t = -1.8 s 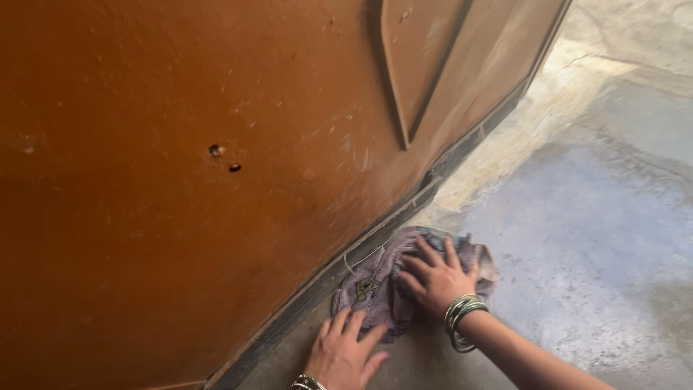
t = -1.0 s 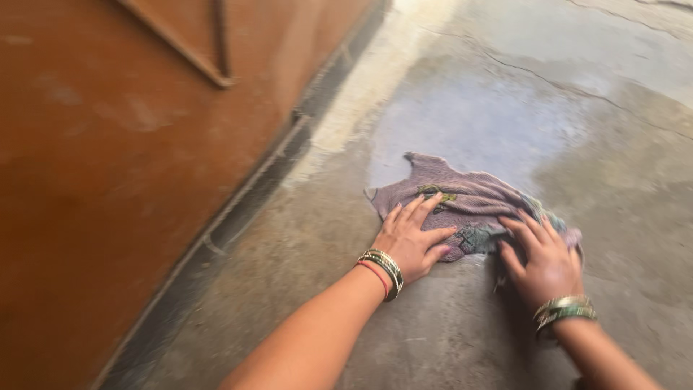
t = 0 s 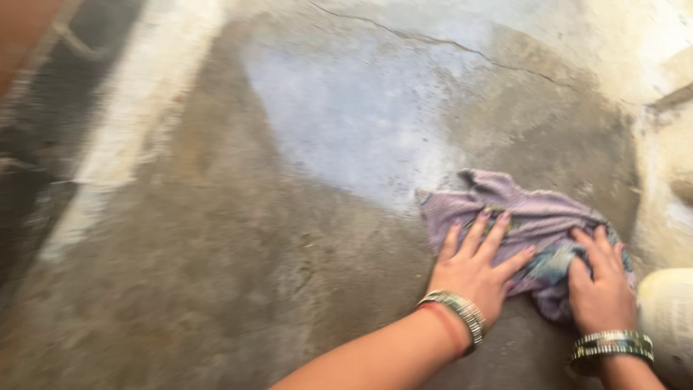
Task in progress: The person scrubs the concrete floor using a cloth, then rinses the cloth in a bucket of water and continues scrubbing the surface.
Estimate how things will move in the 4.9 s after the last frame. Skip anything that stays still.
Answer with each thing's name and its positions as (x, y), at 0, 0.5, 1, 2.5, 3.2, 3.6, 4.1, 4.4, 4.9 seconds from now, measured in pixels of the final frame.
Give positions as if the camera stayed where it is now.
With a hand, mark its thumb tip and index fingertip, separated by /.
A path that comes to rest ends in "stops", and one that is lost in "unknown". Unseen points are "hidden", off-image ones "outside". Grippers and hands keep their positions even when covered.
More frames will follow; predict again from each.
purple patterned cloth: (525, 238) (551, 198) (477, 225) (345, 321) (373, 216) (368, 158) (351, 243) (238, 323) outside
left hand: (506, 279)/(529, 241) (545, 238)/(555, 196) (443, 271)/(457, 224) outside/(395, 332) (389, 254)/(373, 171) (380, 185)/(365, 112) (357, 279)/(353, 204) (247, 364)/(228, 284) outside/(148, 360)
right hand: (573, 258)/(576, 229) (589, 211)/(589, 184) (504, 262)/(512, 225) (417, 344)/(391, 299) (383, 220)/(381, 170) (378, 156)/(372, 117) (359, 250)/(362, 206) (251, 338)/(242, 287) outside/(163, 358)

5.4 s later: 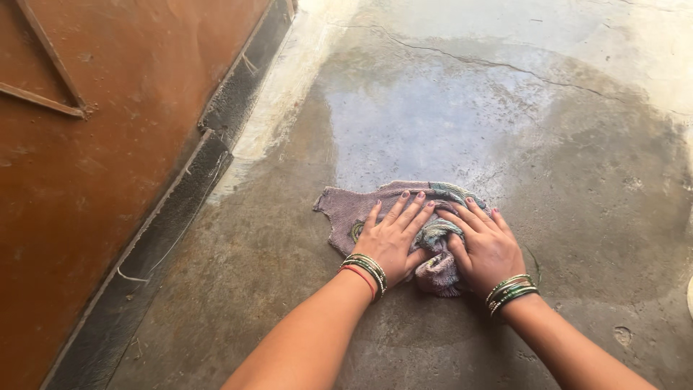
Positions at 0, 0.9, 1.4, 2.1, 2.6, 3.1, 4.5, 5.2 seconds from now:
purple patterned cloth: (417, 230) (345, 234) (415, 174) (422, 174) (326, 233) (270, 265) (434, 226) (454, 167)
left hand: (427, 253)/(431, 203) (338, 277)/(339, 222) (423, 207)/(406, 154) (427, 206)/(415, 153) (307, 265)/(307, 215) (267, 300)/(261, 250) (434, 261)/(434, 208) (466, 184)/(451, 141)
right hand: (449, 235)/(443, 209) (368, 251)/(351, 217) (427, 185)/(412, 152) (430, 188)/(423, 154) (321, 257)/(321, 220) (293, 277)/(274, 245) (457, 235)/(442, 201) (472, 160)/(461, 134)

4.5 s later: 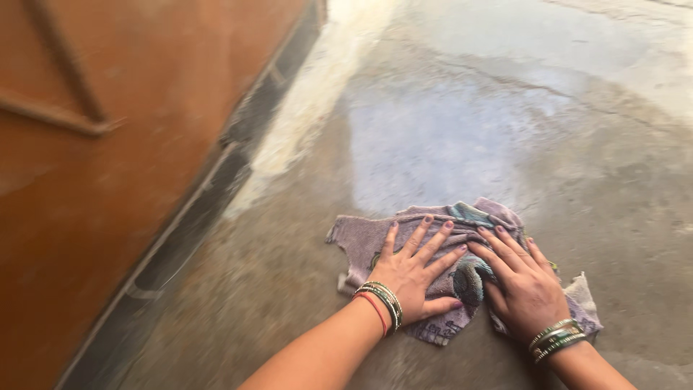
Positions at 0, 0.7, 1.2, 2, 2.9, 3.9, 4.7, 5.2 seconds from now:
purple patterned cloth: (460, 265) (486, 201) (458, 269) (532, 243) (580, 265) (541, 281) (466, 277) (495, 315)
left hand: (458, 304)/(462, 246) (498, 222)/(485, 172) (434, 285)/(460, 247) (520, 275)/(528, 226) (584, 297)/(586, 240) (524, 297)/(534, 251) (440, 296)/(455, 253) (470, 363)/(488, 316)
right hand: (485, 279)/(472, 240) (507, 195)/(497, 167) (466, 285)/(475, 245) (566, 257)/(545, 221) (620, 267)/(600, 234) (557, 278)/(559, 244) (474, 273)/(490, 243) (519, 349)/(518, 293)

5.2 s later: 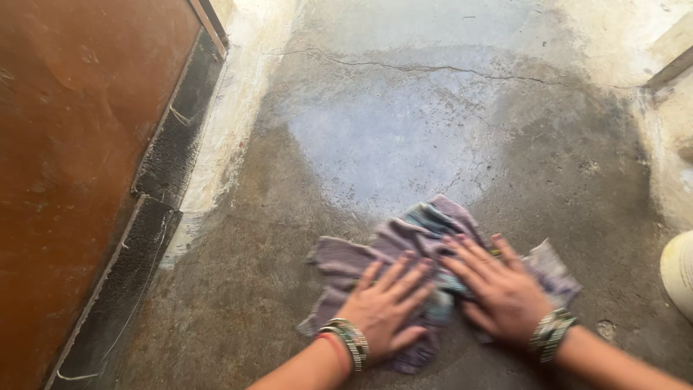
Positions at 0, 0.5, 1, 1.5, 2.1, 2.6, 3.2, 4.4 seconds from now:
purple patterned cloth: (433, 280) (423, 271) (462, 254) outside outside outside outside outside
left hand: (423, 332)/(429, 282) (378, 298)/(393, 270) (397, 217)/(403, 210) outside outside outside outside outside
right hand: (463, 303)/(445, 253) (444, 281)/(441, 244) (508, 226)/(476, 206) outside outside outside outside outside

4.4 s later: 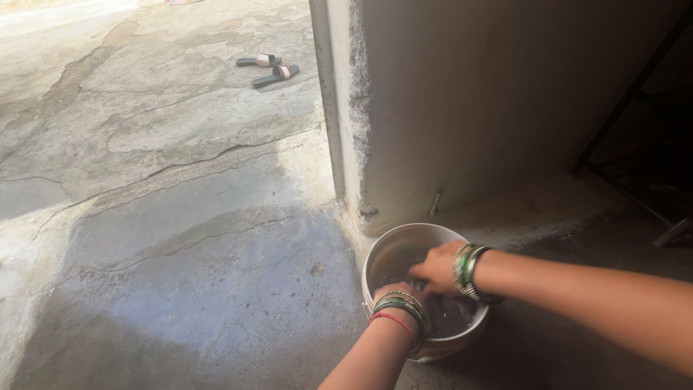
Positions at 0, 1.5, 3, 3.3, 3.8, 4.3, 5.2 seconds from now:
purple patterned cloth: (422, 287) (435, 211) (424, 242) (429, 242) (433, 244) (427, 246) (437, 243)
left hand: (415, 327)/(410, 315) (399, 218)/(432, 235) (410, 228)/(387, 243) (416, 217)/(403, 228) (403, 216)/(423, 226) (397, 199)/(430, 191) (388, 217)/(425, 234)
right hand: (430, 291)/(421, 277) (454, 196)/(455, 177) (422, 222)/(418, 229) (426, 213)/(415, 225) (418, 212)/(408, 225) (405, 272)/(393, 217) (414, 193)/(423, 225)

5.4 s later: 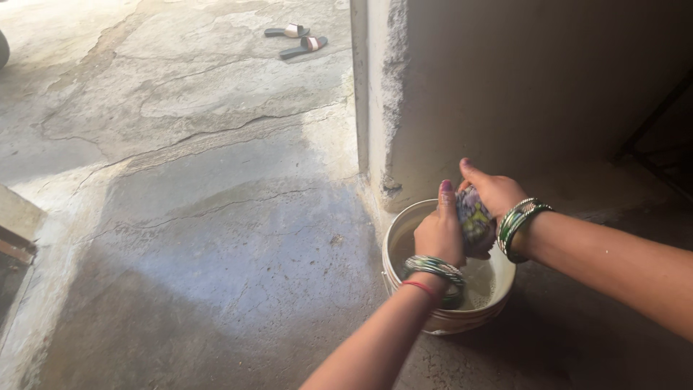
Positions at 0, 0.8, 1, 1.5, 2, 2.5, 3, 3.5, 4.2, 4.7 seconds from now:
purple patterned cloth: (473, 220) (468, 226) (466, 244) (455, 252) (455, 234) (461, 266) (456, 264) (452, 233) (482, 210) (363, 201)
left hand: (448, 181)/(458, 216) (482, 267)/(469, 263) (473, 284)/(454, 275) (464, 271)/(446, 264) (463, 268)/(440, 259) (467, 286)/(449, 272) (462, 269)/(447, 269) (455, 256)/(428, 245) (485, 235)/(453, 213) (386, 229)/(344, 193)
right hand: (466, 162)/(462, 192) (470, 265)/(435, 188) (468, 278)/(421, 206) (461, 256)/(448, 225) (461, 258)/(438, 192) (463, 251)/(422, 223) (464, 257)/(443, 238) (462, 237)/(436, 172) (510, 210)/(496, 192) (372, 215)/(367, 163)

